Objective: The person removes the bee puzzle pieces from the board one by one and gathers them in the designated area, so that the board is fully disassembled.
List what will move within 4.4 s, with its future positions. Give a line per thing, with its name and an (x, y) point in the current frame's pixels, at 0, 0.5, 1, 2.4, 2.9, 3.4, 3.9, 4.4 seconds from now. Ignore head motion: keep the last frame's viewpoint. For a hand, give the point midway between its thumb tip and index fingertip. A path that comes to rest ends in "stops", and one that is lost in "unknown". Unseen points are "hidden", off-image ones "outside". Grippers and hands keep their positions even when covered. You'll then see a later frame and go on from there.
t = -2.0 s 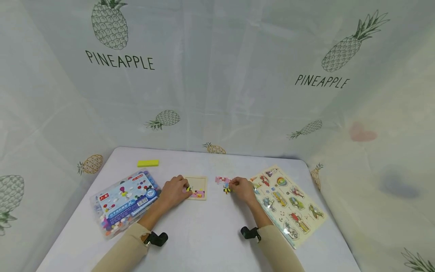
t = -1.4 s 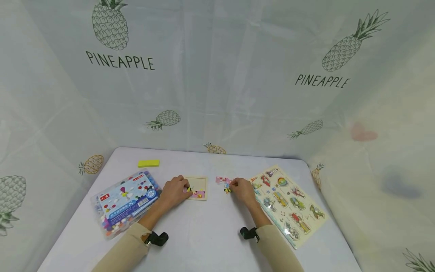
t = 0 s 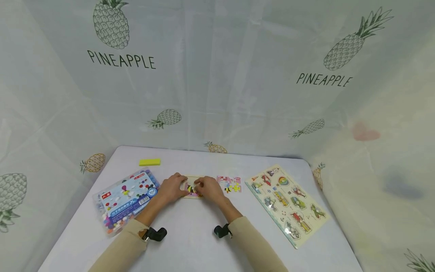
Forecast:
pink bee-wing edge puzzle piece: (190, 188) (190, 188) (190, 187) (196, 186) (213, 187) (218, 187) stops
right hand: (195, 188) (192, 188) (192, 188) (199, 186) (215, 184) (222, 186) stops

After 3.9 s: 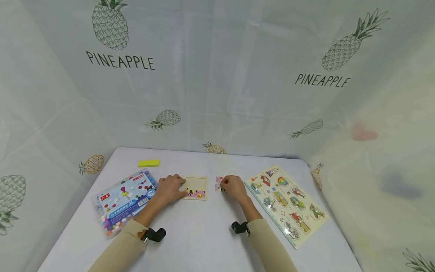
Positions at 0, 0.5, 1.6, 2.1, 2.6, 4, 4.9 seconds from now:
pink and orange corner puzzle piece: (201, 194) (201, 194) (201, 194) (200, 194) (204, 193) (237, 197) (237, 198)
right hand: (222, 187) (222, 187) (202, 195) (202, 193) (206, 192) (239, 197) (236, 196)

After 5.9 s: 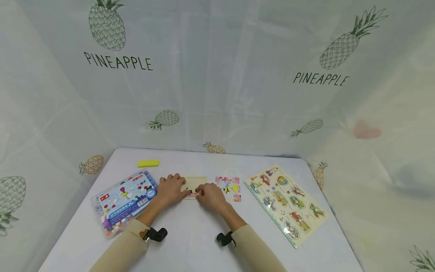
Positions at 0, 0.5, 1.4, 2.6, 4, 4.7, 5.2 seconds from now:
pink black-striped edge puzzle piece: (194, 194) (195, 194) (196, 193) (211, 195) (227, 196) stops
right hand: (196, 197) (196, 197) (195, 197) (214, 195) (231, 198) stops

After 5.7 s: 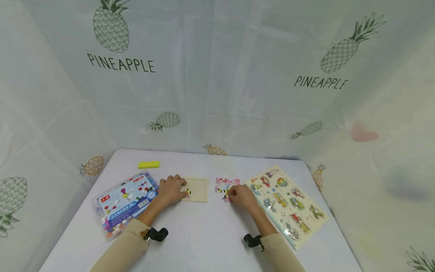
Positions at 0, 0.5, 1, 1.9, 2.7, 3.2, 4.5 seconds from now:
pink bee-tail corner puzzle piece: (188, 195) (188, 195) (188, 195) (187, 195) (191, 193) (215, 191) (219, 197)
right hand: (230, 199) (229, 198) (206, 197) (190, 197) (193, 193) (217, 191) (221, 199)

